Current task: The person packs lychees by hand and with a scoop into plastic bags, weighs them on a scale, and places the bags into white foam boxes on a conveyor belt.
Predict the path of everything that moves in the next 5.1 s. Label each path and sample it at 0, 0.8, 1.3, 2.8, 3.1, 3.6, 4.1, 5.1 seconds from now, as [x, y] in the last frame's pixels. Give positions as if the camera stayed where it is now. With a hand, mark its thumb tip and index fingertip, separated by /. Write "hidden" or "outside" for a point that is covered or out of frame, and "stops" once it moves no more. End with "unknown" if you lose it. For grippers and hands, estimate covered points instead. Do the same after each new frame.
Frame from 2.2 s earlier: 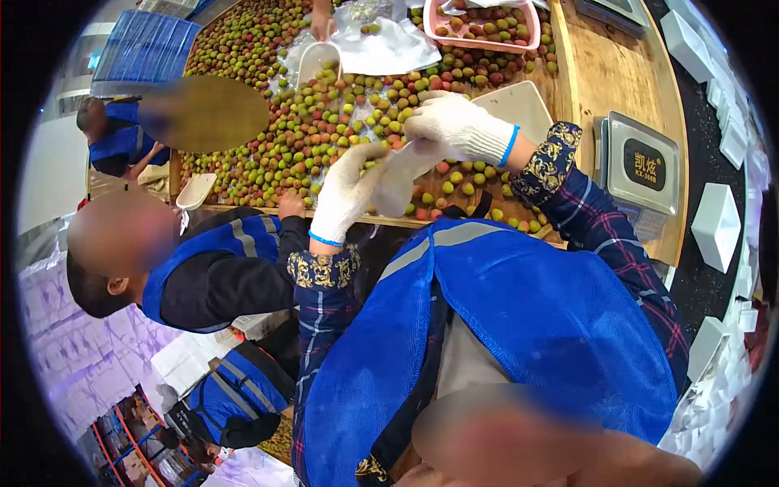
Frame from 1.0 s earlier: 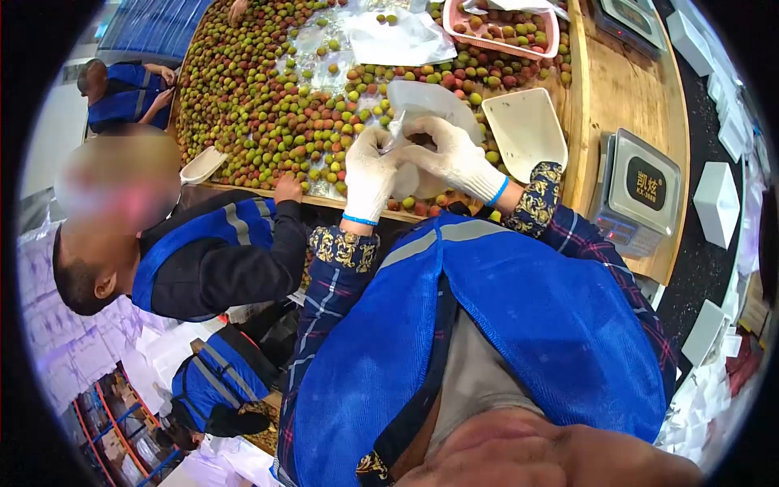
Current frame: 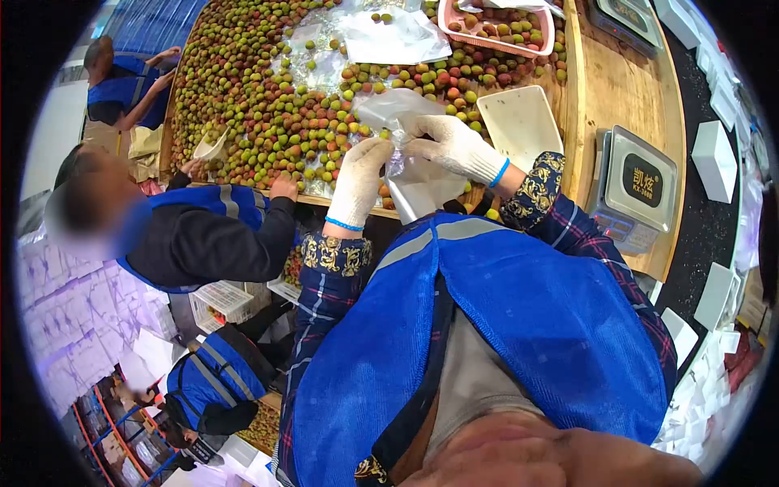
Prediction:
clear plastic bag: [408, 140] [400, 137] [392, 132] [424, 176] [412, 163] [348, 85] [393, 143] [332, 155]
left hand: [387, 146]/[397, 149] [333, 138]/[342, 140] [322, 154]/[302, 152] [379, 170]/[368, 161] [382, 175]/[376, 156] [251, 137]/[230, 126] [324, 168]/[344, 151] [325, 197]/[329, 192]
right hand: [407, 148]/[410, 142] [444, 120]/[443, 125] [473, 79]/[464, 81] [433, 146]/[437, 134] [415, 140]/[417, 128] [448, 60]/[434, 46] [412, 197]/[416, 187] [529, 187]/[542, 167]

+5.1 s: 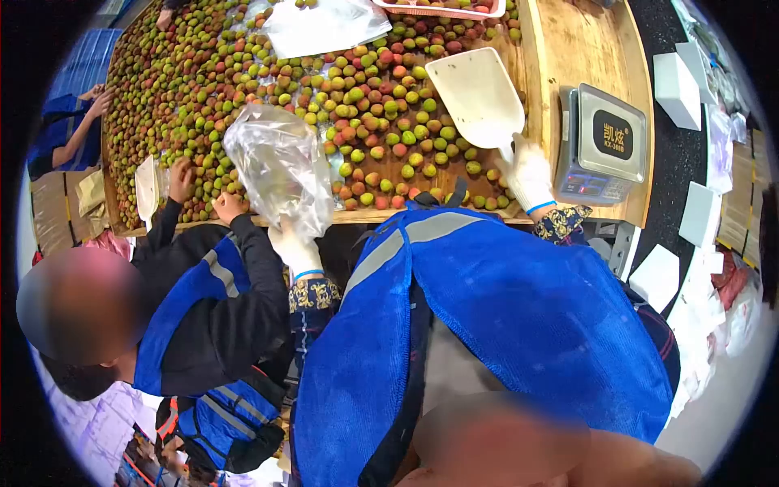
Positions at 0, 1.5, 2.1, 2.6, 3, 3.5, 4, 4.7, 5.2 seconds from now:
clear plastic bag: [280, 168] [324, 167] [321, 165] [313, 165] [314, 164] [315, 162] [316, 162] [307, 140] [322, 124]
white plastic scoop: [477, 97] [462, 71] [462, 71] [478, 93] [539, 59] [522, 83] [459, 96] [410, 103] [416, 69]
left hand: [283, 215]/[286, 209] [308, 190]/[307, 203] [307, 191]/[305, 197] [308, 191]/[305, 200] [309, 192]/[302, 199] [308, 192]/[301, 196] [307, 192]/[302, 197] [272, 188]/[269, 185] [298, 154]/[294, 152]
right hand: [499, 161]/[510, 138] [358, 76]/[355, 55] [446, 106]/[454, 82] [501, 157]/[514, 149] [598, 89]/[596, 77] [576, 74]/[577, 72] [519, 103]/[512, 89] [465, 135]/[468, 118] [490, 128]/[493, 106]

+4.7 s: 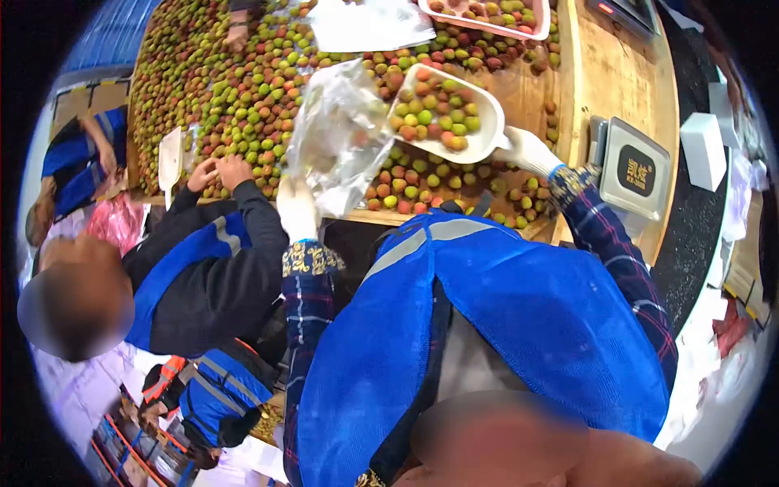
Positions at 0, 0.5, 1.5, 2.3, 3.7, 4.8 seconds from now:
clear plastic bag: [340, 136] [356, 123] [364, 127] [359, 97] [340, 132] [346, 131]
white plastic scoop: [446, 114] [458, 85] [422, 153] [432, 103] [508, 92] [464, 88]
left hand: [299, 179]/[297, 175] [330, 149]/[326, 146] [359, 133]/[353, 128] [386, 162]/[389, 157] [268, 177]/[262, 164] [330, 167]/[327, 159]
right hand: [494, 153]/[499, 136] [521, 153]/[527, 132] [472, 176]/[482, 159] [459, 155]/[477, 140] [543, 126]/[550, 115] [508, 154]/[520, 132]

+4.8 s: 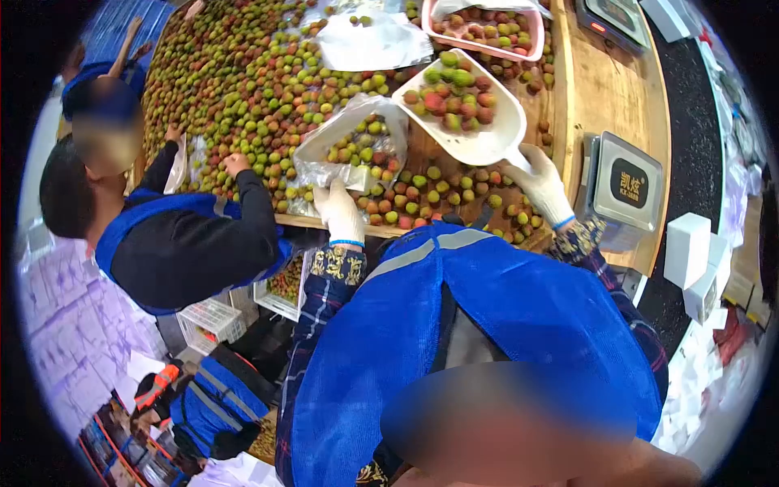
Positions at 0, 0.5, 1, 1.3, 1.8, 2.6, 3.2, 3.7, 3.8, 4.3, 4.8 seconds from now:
clear plastic bag: [353, 146] [337, 154] [301, 158] [324, 152] [333, 152] [336, 162] [327, 166] [324, 176] [331, 170] [323, 166] [326, 164]
white plastic scoop: [465, 107] [423, 176] [328, 130] [454, 83] [535, 137] [433, 187] [418, 108] [379, 118] [432, 86] [445, 130] [421, 169]
left hand: [337, 180]/[334, 173] [328, 206]/[329, 195] [267, 170]/[266, 163] [281, 208]/[290, 199] [296, 204]/[304, 201] [292, 215]/[301, 202] [332, 209]/[331, 187] [306, 218]/[307, 196] [300, 223]/[303, 197] [253, 227]/[260, 202] [255, 223]/[266, 197]
right hand: [506, 169]/[516, 149] [495, 203]/[497, 180] [393, 152]/[394, 132] [527, 127]/[524, 99] [592, 132]/[577, 115] [488, 188]/[481, 181] [496, 144]/[490, 129] [451, 142]/[450, 122] [497, 110]/[496, 93] [491, 110]/[487, 105] [475, 167]/[468, 165]

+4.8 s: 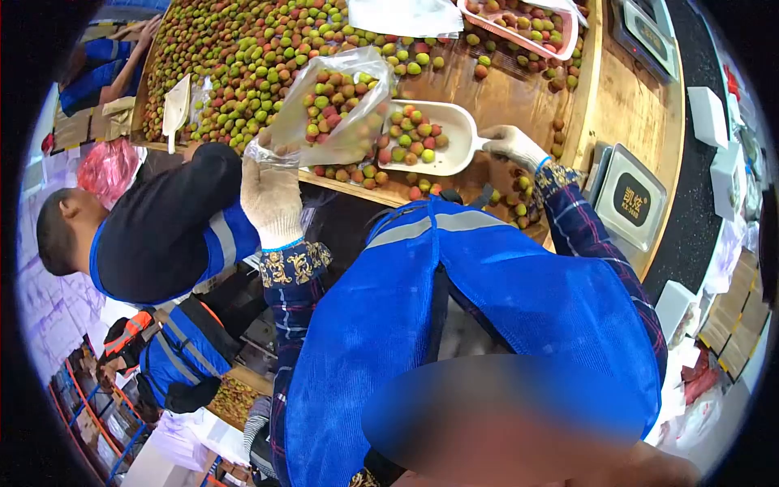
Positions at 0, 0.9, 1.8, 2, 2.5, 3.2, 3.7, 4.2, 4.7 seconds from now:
clear plastic bag: [333, 110] [331, 130] [346, 112] [344, 109] [342, 104] [339, 95] [330, 103] [320, 128] [328, 112]
white plastic scoop: [428, 138] [363, 101] [472, 81] [448, 69] [454, 71] [366, 35] [388, 32] [350, 95] [459, 42]
left hand: [247, 159]/[264, 134] [298, 167]/[304, 142] [292, 167]/[297, 152] [295, 167]/[299, 154] [304, 162]/[309, 150] [303, 158]/[314, 148] [273, 153]/[286, 130] [267, 140]/[278, 118] [262, 156]/[276, 132]
right hand: [485, 146]/[478, 143] [425, 136]/[418, 123] [523, 100]/[518, 101] [497, 70]/[492, 72] [507, 79]/[502, 80] [399, 35]/[400, 37] [448, 42]/[444, 42] [409, 104]/[408, 92] [505, 92]/[510, 80]

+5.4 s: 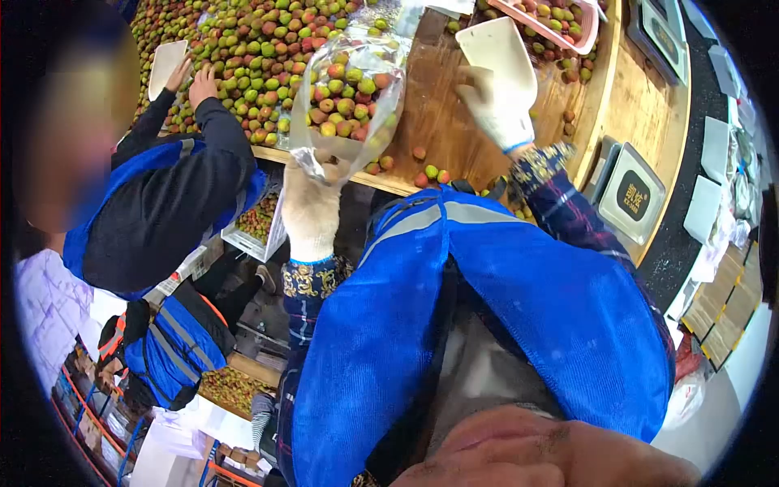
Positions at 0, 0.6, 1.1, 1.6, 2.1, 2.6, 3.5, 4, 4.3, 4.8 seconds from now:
clear plastic bag: [347, 103] [347, 96] [372, 89] [411, 93] [605, 174] [655, 206] [639, 195] stops
white plastic scoop: [499, 58] [499, 58] [499, 58] [499, 58] [499, 58] [499, 58] [499, 58] [493, 69] [491, 82] [379, 26]
left hand: [289, 168]/[307, 148] [281, 175]/[292, 154] [347, 104]/[347, 95] [378, 79]/[408, 33] [652, 278]/[665, 215] [449, 154]/[450, 128] [364, 165]/[354, 153] [319, 98]/[307, 88] [331, 79]/[320, 73] [348, 99]/[324, 82]
right hand: [464, 91]/[462, 70] [359, 17]/[360, 22] [391, 173]/[372, 152] [500, 190]/[521, 117] [630, 154]/[634, 139] [698, 206]/[696, 199] [556, 137]/[574, 119] [523, 141]/[532, 141] [508, 158]/[519, 162] [457, 60]/[444, 36]

